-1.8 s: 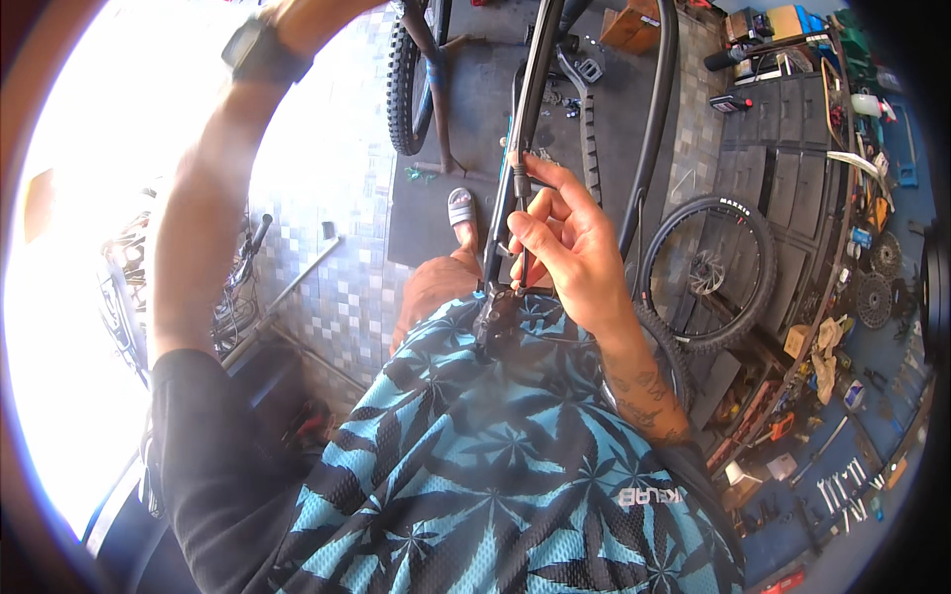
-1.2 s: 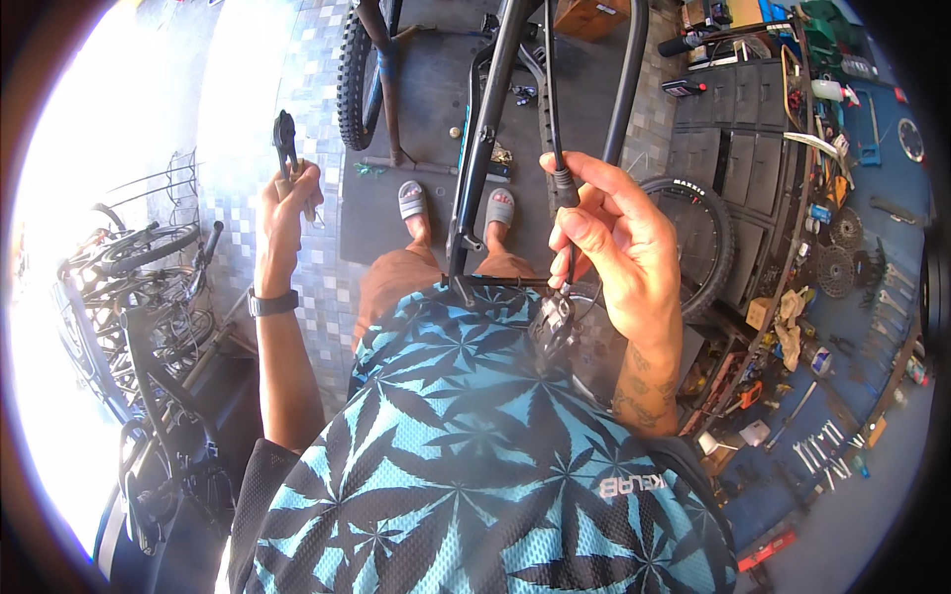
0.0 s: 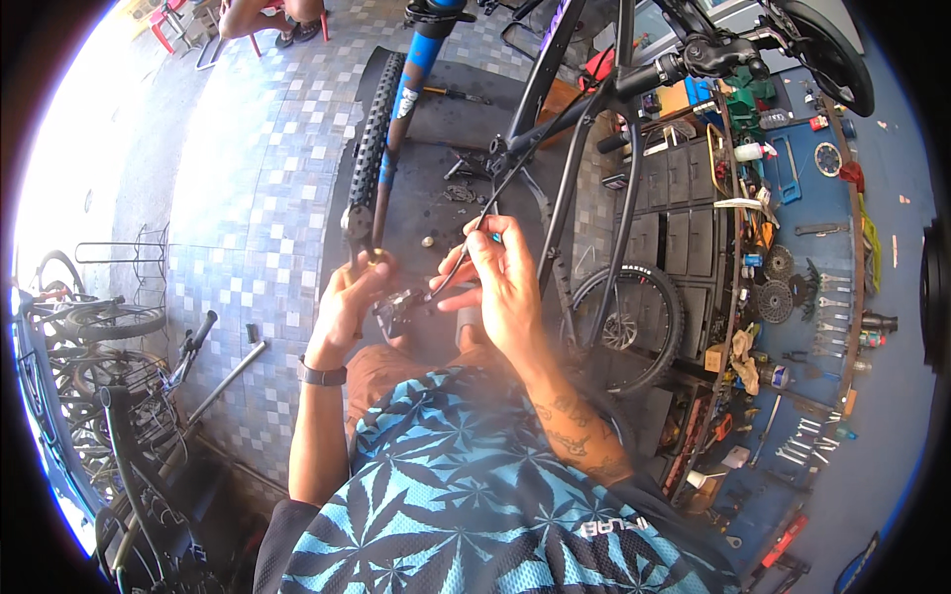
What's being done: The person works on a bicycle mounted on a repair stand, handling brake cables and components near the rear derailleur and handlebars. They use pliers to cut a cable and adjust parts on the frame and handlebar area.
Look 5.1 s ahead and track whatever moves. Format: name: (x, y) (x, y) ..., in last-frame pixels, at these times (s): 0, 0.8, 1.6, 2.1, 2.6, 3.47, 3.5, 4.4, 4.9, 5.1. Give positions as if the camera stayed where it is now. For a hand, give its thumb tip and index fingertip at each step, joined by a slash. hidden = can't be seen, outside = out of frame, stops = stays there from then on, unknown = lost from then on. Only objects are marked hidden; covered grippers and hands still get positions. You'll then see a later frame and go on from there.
yellow-handled cutting pliers: (358, 242) (353, 277) (299, 354) (335, 309) (510, 303) (746, 292) (748, 287) (807, 338) (801, 348) (804, 347)
brake caliper with black hose: (397, 313) (397, 299) (438, 221) hidden hidden hidden hidden hidden hidden hidden
left hand: (379, 270)/(389, 270) (386, 301)/(386, 286) (317, 363)/(314, 361) (350, 320)/(350, 321) (671, 333)/(656, 348) (677, 269)/(669, 268) (678, 247)/(672, 248) (722, 173)/(712, 175) unknown
right hand: (479, 236)/(468, 234) (420, 282)/(423, 281) (441, 217)/(454, 220) (492, 421)/(477, 419) (637, 416)/(637, 403) (731, 300)/(736, 286) (736, 294)/(743, 281) (806, 328)/(808, 348) (795, 341)/(804, 359) (797, 335)/(801, 345)

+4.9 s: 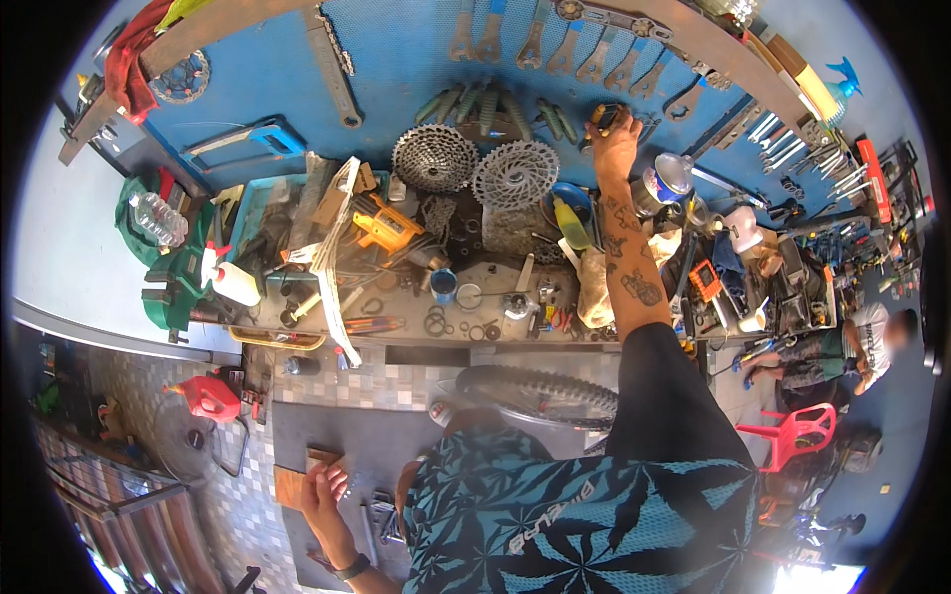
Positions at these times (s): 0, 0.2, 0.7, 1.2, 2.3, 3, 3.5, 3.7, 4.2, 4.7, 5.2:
right hand: (587, 125)/(626, 108) (582, 135)/(603, 124) (351, 168)/(356, 146) unknown

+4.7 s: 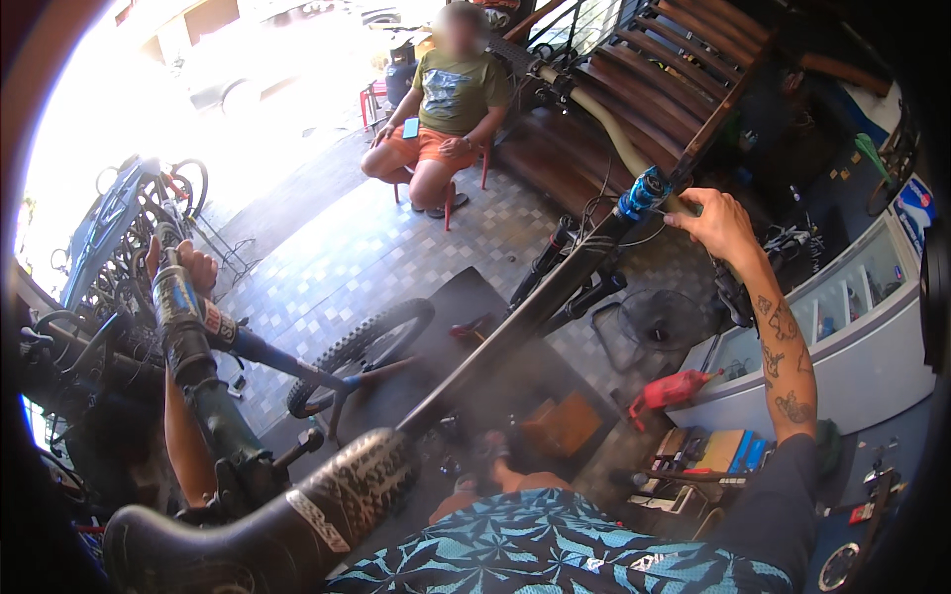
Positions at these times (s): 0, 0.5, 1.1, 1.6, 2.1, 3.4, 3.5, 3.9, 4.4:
black bicycle frame with gold handlebar: (505, 339) (507, 320) (481, 323) (475, 331) (462, 292) (423, 315) stops
black hex key tool: hidden hidden hidden hidden hidden (781, 253) (778, 244) (769, 237) (785, 247)
left hand: (174, 251)/(195, 243) (178, 240)/(205, 250) (202, 216)/(211, 223) (163, 332)/(177, 328) (164, 416)/(177, 407) (737, 283)/(715, 294) (738, 282)/(716, 293) (738, 281)/(720, 292) (729, 281)/(715, 291)
right hand: (669, 218)/(680, 209) (665, 218)/(676, 202) (659, 215)/(673, 203) (773, 233)/(786, 218) (740, 389)/(751, 380) (793, 240)/(783, 222) (793, 231)/(777, 218) (782, 228)/(766, 215) (802, 233)/(783, 218)

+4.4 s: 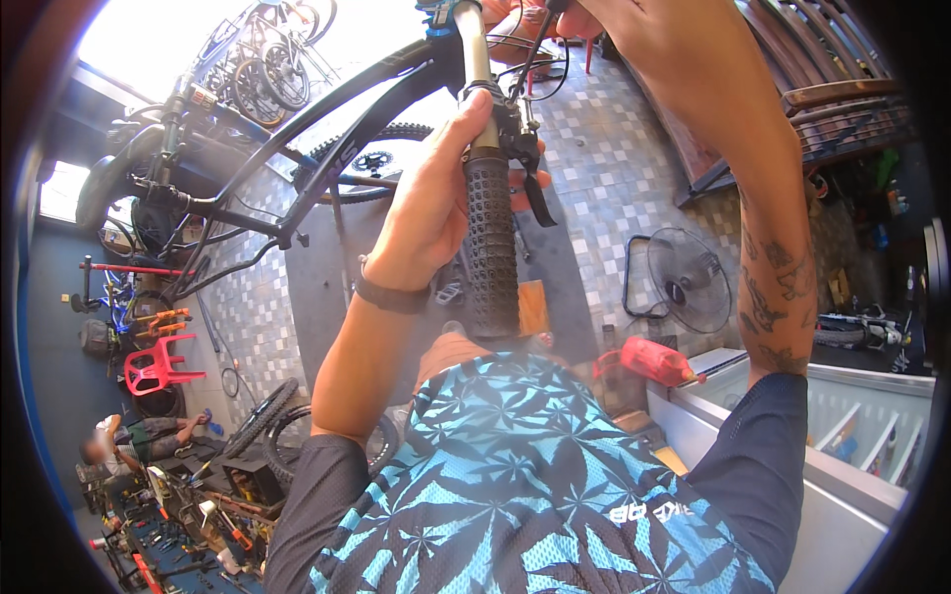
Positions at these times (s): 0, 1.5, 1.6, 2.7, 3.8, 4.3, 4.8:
black bicycle frame with gold handlebar: (339, 116) (329, 129) (330, 130) (347, 112) (387, 113) hidden hidden
black hex key tool: (553, 12) outside outside outside hidden hidden outside
left hand: (479, 94)/(514, 128) (471, 93)/(484, 118) (474, 94)/(490, 121) (493, 81)/(532, 111) (521, 108)/(552, 126) (494, 274)/(494, 286) (489, 504)/(494, 500)

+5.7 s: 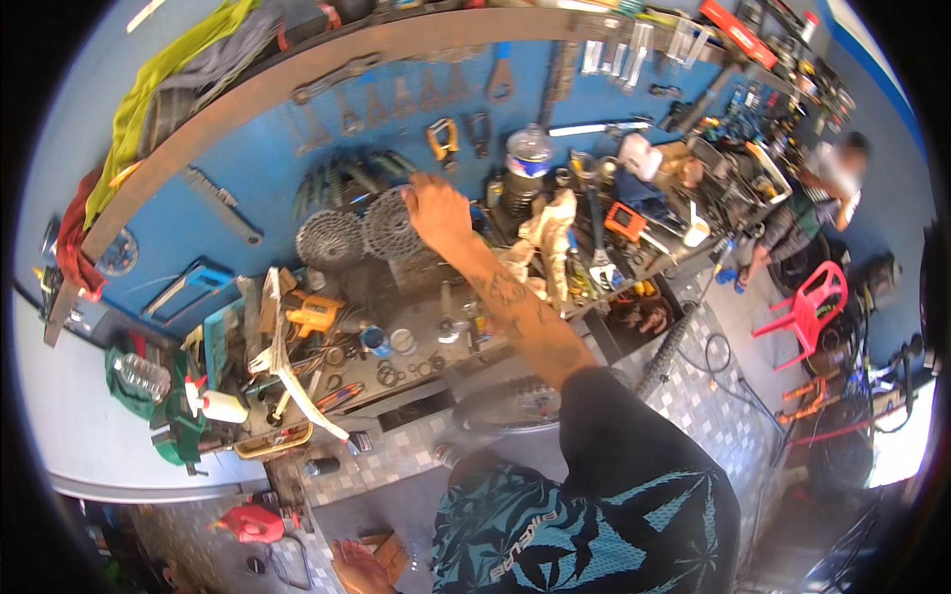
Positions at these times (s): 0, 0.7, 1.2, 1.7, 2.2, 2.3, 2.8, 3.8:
small silver wrench: hidden hidden (507, 467) outside hidden hidden hidden hidden
left hand: (331, 550)/(336, 539) (450, 503)/(450, 493) (461, 512)/(456, 506) outside unknown
right hand: (410, 196)/(420, 183) (692, 75)/(684, 69) (514, 442)/(512, 436) (259, 578)/(261, 574) unknown

